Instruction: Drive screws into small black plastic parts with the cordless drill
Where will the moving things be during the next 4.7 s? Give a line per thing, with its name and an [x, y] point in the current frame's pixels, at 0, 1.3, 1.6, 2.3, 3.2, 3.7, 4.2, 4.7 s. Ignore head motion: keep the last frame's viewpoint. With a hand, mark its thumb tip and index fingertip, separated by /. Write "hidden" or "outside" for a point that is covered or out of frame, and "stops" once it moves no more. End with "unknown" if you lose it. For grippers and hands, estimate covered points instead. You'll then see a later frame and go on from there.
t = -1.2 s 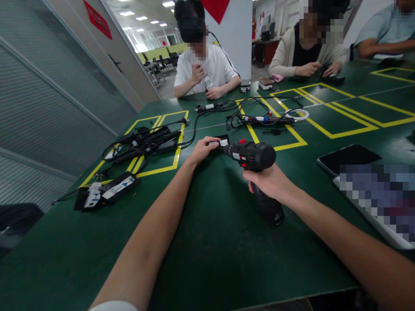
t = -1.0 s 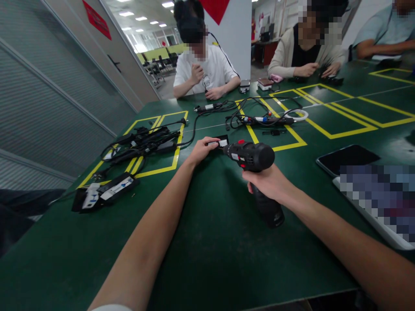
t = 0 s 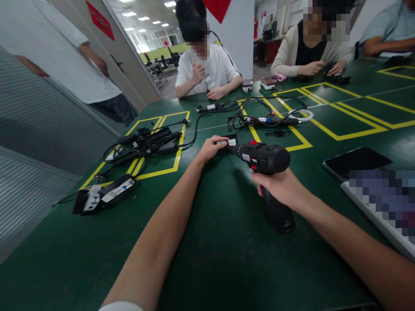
right hand: [254, 179]/[258, 187] [253, 176]/[252, 179] [255, 175]/[254, 177] [251, 179]/[248, 178] stops

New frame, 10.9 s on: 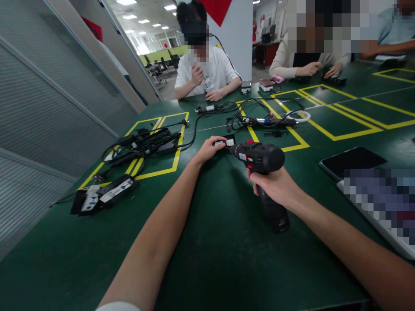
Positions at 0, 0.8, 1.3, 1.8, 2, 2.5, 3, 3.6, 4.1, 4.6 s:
black and red cordless drill: [265, 167] [264, 167] [265, 167] [254, 190] [240, 194] [242, 201] [246, 210] stops
left hand: [225, 145]/[226, 140] [225, 144]/[226, 140] [225, 145]/[226, 140] [226, 146]/[226, 140] [228, 150]/[226, 137] [226, 149]/[226, 139] [229, 144]/[229, 134] [268, 187]/[274, 171] [221, 150]/[226, 141] [226, 148]/[227, 143]
right hand: [250, 178]/[247, 180] [250, 178]/[248, 180] [250, 177]/[248, 178] [243, 193]/[240, 173] [243, 207]/[239, 174] [239, 214]/[242, 177] [241, 180]/[246, 167] [265, 161]/[266, 163] [240, 139]/[237, 139] [234, 147]/[233, 140]

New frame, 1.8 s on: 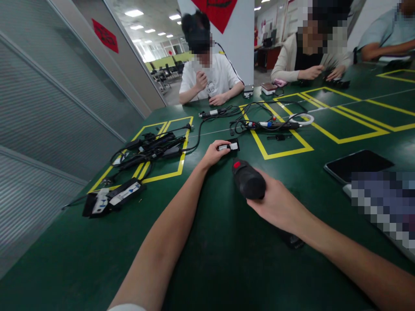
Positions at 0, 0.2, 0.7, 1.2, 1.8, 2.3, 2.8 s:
black and red cordless drill: [258, 194] [245, 197] [246, 204] [251, 213] stops
left hand: [229, 150]/[230, 143] [232, 153]/[229, 140] [229, 152]/[230, 143] [233, 148]/[233, 138] [273, 190]/[278, 174] [225, 153]/[230, 144] [230, 151]/[231, 146]
right hand: [248, 196]/[245, 176] [248, 210]/[244, 177] [244, 217]/[247, 180] [245, 184]/[250, 171] [269, 164]/[270, 167] [244, 143]/[240, 142] [237, 151]/[237, 143]

